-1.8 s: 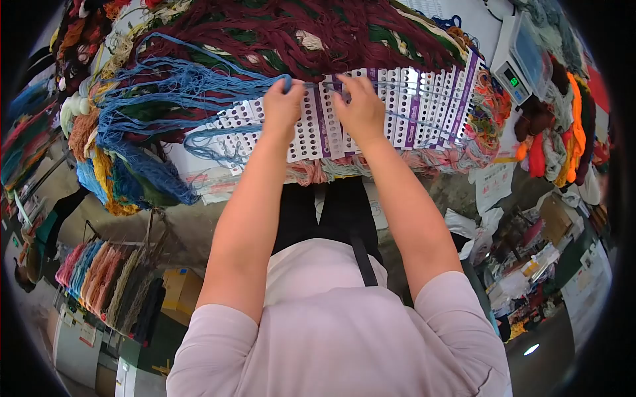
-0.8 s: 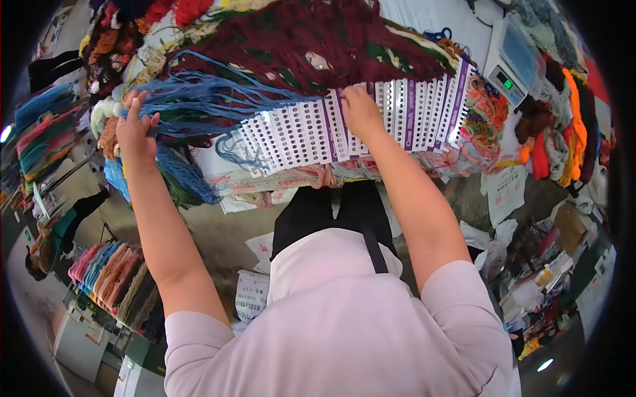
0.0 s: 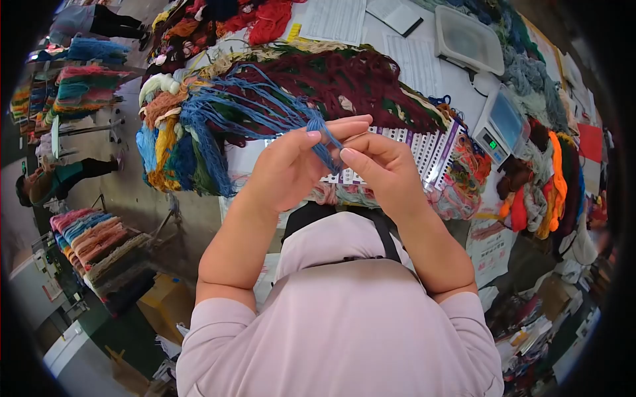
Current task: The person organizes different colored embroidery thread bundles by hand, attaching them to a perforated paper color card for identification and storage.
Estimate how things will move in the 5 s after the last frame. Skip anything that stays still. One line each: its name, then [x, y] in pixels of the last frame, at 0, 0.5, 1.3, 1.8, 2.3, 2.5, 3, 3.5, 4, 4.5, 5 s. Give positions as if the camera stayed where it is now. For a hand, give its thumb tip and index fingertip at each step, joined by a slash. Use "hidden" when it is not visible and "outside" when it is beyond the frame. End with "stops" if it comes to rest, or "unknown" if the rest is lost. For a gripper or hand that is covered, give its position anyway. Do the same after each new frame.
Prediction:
long blue thread strands: [323, 144] [319, 139] [296, 146] [173, 118] [350, 126] [349, 129] [349, 127] [340, 129] [325, 126] [311, 125] [242, 87]
left hand: [315, 128]/[360, 124] [328, 145]/[352, 127] [251, 108]/[259, 129] [126, 114]/[127, 116] [364, 129]/[362, 132] [364, 130]/[361, 134] [361, 131]/[362, 134] [349, 130]/[357, 127] [332, 126]/[335, 128] [312, 112]/[313, 118] [241, 86]/[243, 92]
right hand: [345, 155]/[339, 156] [347, 171]/[338, 166] [431, 149]/[424, 148] [570, 232]/[569, 227] [385, 127]/[382, 129] [368, 130]/[368, 131] [366, 136]/[367, 134] [378, 134]/[379, 131] stops

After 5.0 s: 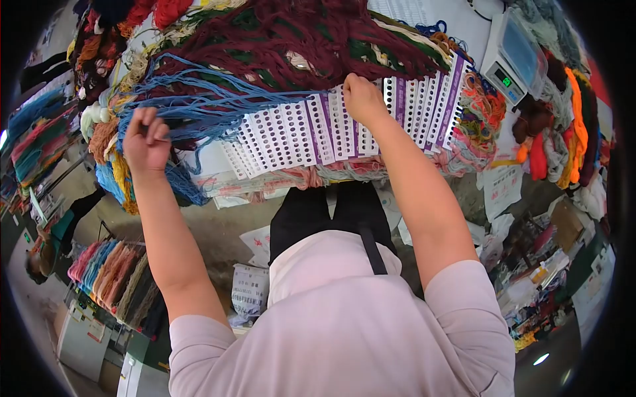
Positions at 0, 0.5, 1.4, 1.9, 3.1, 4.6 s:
long blue thread strands: [139, 111] [190, 109] [297, 93] [255, 75] [305, 95] [88, 99]
small tangle of blue thread: hidden hidden [303, 83] [253, 62] [260, 64] [260, 64]
left hand: [138, 110]/[142, 117] [197, 100]/[205, 95] [324, 87]/[322, 98] [246, 64]/[249, 67] [323, 96]/[327, 98] [100, 85]/[98, 79]
right hand: [349, 89]/[348, 87] [335, 94]/[337, 93] [605, 249]/[603, 257] [345, 95]/[343, 90] [336, 90]/[335, 83] [331, 96]/[332, 98]

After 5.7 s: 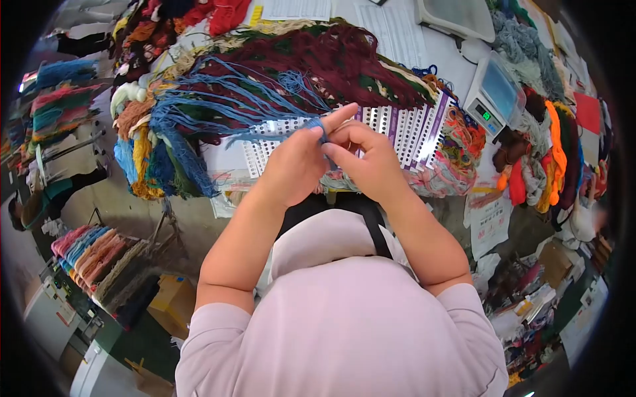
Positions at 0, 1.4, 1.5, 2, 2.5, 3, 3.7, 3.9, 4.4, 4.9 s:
long blue thread strands: [319, 132] [311, 169] [313, 170] [330, 175] [309, 187] [127, 165] [335, 107] [334, 105] [315, 108] [313, 101]
left hand: [318, 128]/[350, 110] [338, 205]/[348, 141] [333, 206]/[346, 139] [345, 216]/[363, 151] [291, 210]/[321, 192] [98, 149]/[98, 154] [342, 109]/[341, 108] [347, 108]/[348, 111] [316, 107]/[319, 107] [332, 104]/[333, 106]
right hand: [332, 148]/[330, 142] [357, 208]/[346, 199] [360, 207]/[349, 199] [362, 219]/[357, 205] [422, 219]/[416, 217] [563, 230]/[562, 232] [352, 107]/[355, 107] [354, 108]/[356, 108] [363, 116]/[364, 109] [368, 114]/[367, 108]

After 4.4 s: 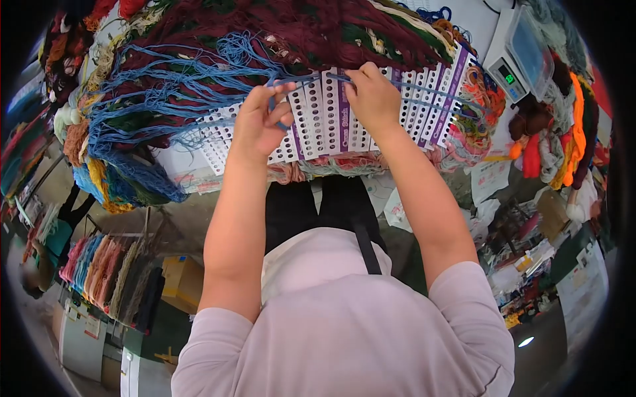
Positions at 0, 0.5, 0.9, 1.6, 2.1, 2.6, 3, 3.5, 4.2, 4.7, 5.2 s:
long blue thread strands: [273, 87] [270, 77] [71, 119] outside outside outside [129, 318] [48, 248] [330, 77] [327, 73] [347, 80]
left hand: [274, 88]/[278, 87] [299, 79]/[301, 81] [78, 101]/[79, 92] outside outside outside [55, 221]/[60, 239] [56, 162]/[59, 155] [349, 77]/[346, 76] [346, 75]/[345, 76] [365, 90]/[373, 84]
right hand: [350, 86]/[351, 76] [358, 81]/[355, 72] [355, 77]/[353, 73] outside outside outside [557, 199]/[557, 208] [585, 205]/[583, 202] [361, 76]/[364, 75] [371, 88]/[369, 79] [383, 90]/[385, 84]

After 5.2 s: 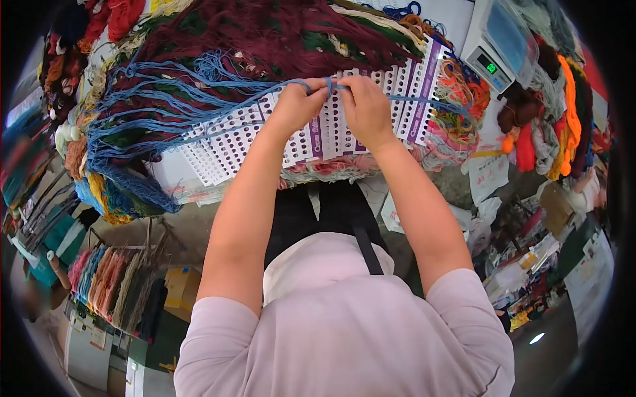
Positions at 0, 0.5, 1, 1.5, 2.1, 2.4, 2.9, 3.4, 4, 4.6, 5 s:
long blue thread strands: [308, 86] [105, 89] [232, 89] [241, 90] [387, 62] [403, 79] [322, 84] [315, 90] [312, 92] [218, 93] [218, 93]
knotted blue thread skein: [121, 177] [121, 177] [121, 177] [121, 177] [121, 177] [121, 177] [121, 177] [121, 177] [121, 177] [121, 177] [114, 164]
left hand: [328, 95]/[337, 88] [91, 101]/[97, 89] [85, 359]/[65, 292] [99, 392]/[79, 384] [155, 144]/[176, 122] [322, 97]/[321, 86] [329, 83]/[332, 83] [307, 79]/[307, 77] [303, 86]/[308, 84] [112, 153]/[104, 147] [91, 159]/[99, 163]
right hand: [343, 92]/[344, 86] [346, 76]/[347, 76] [137, 349]/[121, 336] [141, 391]/[137, 389] [575, 195]/[574, 191] [509, 131]/[503, 120] [344, 80]/[347, 82] [360, 90]/[361, 75] [361, 88]/[359, 78] [352, 97]/[349, 84] [282, 143]/[278, 131]

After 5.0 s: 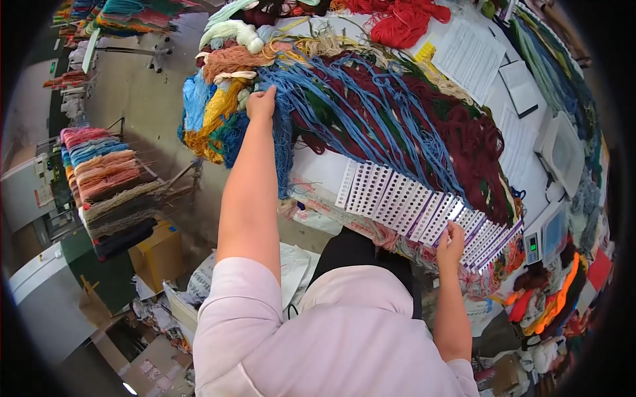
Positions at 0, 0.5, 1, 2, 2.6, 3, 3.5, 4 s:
knotted blue thread skein: [278, 114] [169, 55] hidden [551, 344] [565, 353] [562, 356] [565, 354] hidden
left hand: [270, 88]/[267, 97] [101, 37]/[102, 35] unknown
right hand: [448, 231]/[450, 223] [448, 247]/[451, 238] [489, 289]/[499, 275] unknown

